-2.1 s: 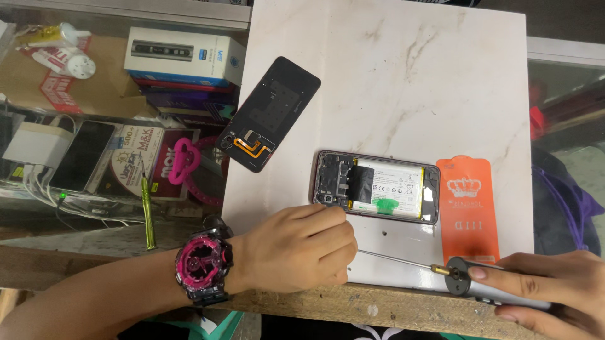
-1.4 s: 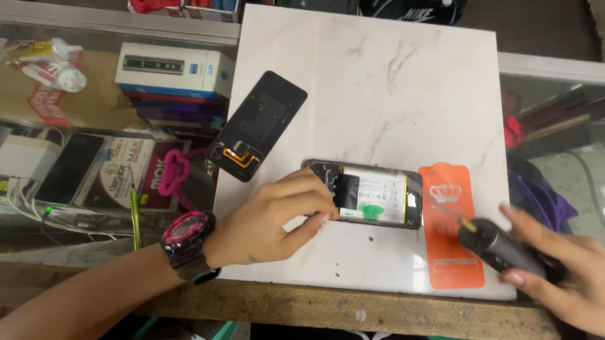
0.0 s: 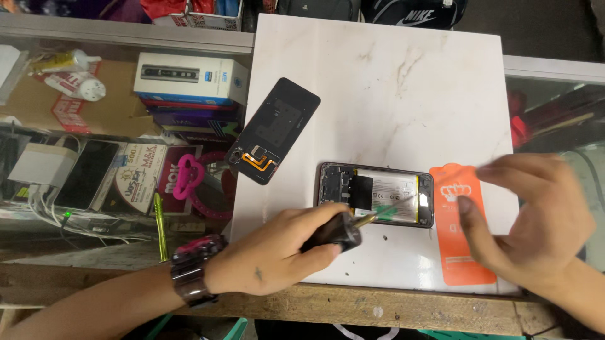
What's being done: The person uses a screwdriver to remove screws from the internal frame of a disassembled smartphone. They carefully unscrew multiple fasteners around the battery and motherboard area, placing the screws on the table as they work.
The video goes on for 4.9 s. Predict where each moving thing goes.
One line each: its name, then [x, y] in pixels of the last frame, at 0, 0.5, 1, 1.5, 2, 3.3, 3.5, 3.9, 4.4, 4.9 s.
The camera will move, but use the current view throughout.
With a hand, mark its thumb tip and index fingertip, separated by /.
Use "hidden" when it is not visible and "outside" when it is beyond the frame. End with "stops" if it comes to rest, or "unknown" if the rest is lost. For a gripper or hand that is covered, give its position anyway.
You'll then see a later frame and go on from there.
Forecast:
dark grey electric screwdriver with long thin bit: [337, 233] [318, 251] [322, 249] [323, 245] [315, 242] [321, 243] [323, 243] [311, 232] [319, 239] [323, 243]
left hand: [336, 253]/[348, 225] [330, 275]/[321, 238] [332, 278]/[326, 246] [334, 271]/[328, 240] [326, 267]/[316, 236] [327, 265]/[319, 228] [330, 265]/[318, 229] [323, 249]/[319, 213] [327, 261]/[319, 223] [329, 265]/[321, 218]
right hand: [461, 192]/[475, 173] [436, 228]/[435, 226] [447, 223]/[442, 224] [447, 220]/[441, 219] [433, 226]/[432, 226] [450, 222]/[444, 218] [453, 221]/[447, 217] [464, 204]/[461, 197] [432, 214]/[432, 211] [439, 217]/[437, 213]

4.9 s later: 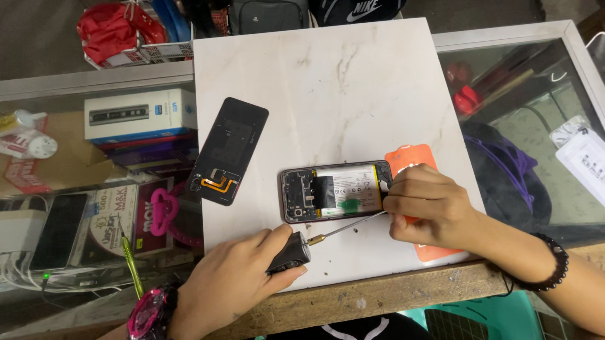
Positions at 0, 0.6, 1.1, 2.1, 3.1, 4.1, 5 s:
dark grey electric screwdriver with long thin bit: [292, 252] [294, 252] [286, 252] [332, 238] [402, 246] [396, 245] [391, 258]
left hand: [300, 273]/[289, 228] [300, 272]/[287, 225] [294, 266]/[282, 226] [338, 252]/[328, 214] [363, 299]/[352, 223] [369, 297]/[344, 223] [370, 294]/[344, 224]
right hand: [394, 209]/[390, 205] [395, 210]/[391, 205] [413, 192]/[408, 190] [349, 274]/[336, 206] [411, 272]/[389, 220] [408, 271]/[387, 222] [404, 280]/[383, 231]

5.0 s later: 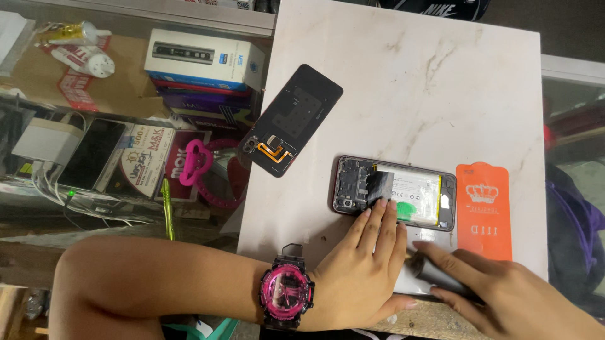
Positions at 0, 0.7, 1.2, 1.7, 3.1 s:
dark grey electric screwdriver with long thin bit: [430, 270] [436, 265] [431, 264] [438, 267] [561, 255]
left hand: [410, 304]/[396, 226] [408, 300]/[398, 225] [408, 299]/[400, 224] [404, 297]/[398, 226] [351, 272]/[350, 250]
right hand: [442, 297]/[426, 240] [445, 297]/[431, 235] [443, 295]/[431, 236] [449, 298]/[434, 241] [551, 279]/[553, 230]

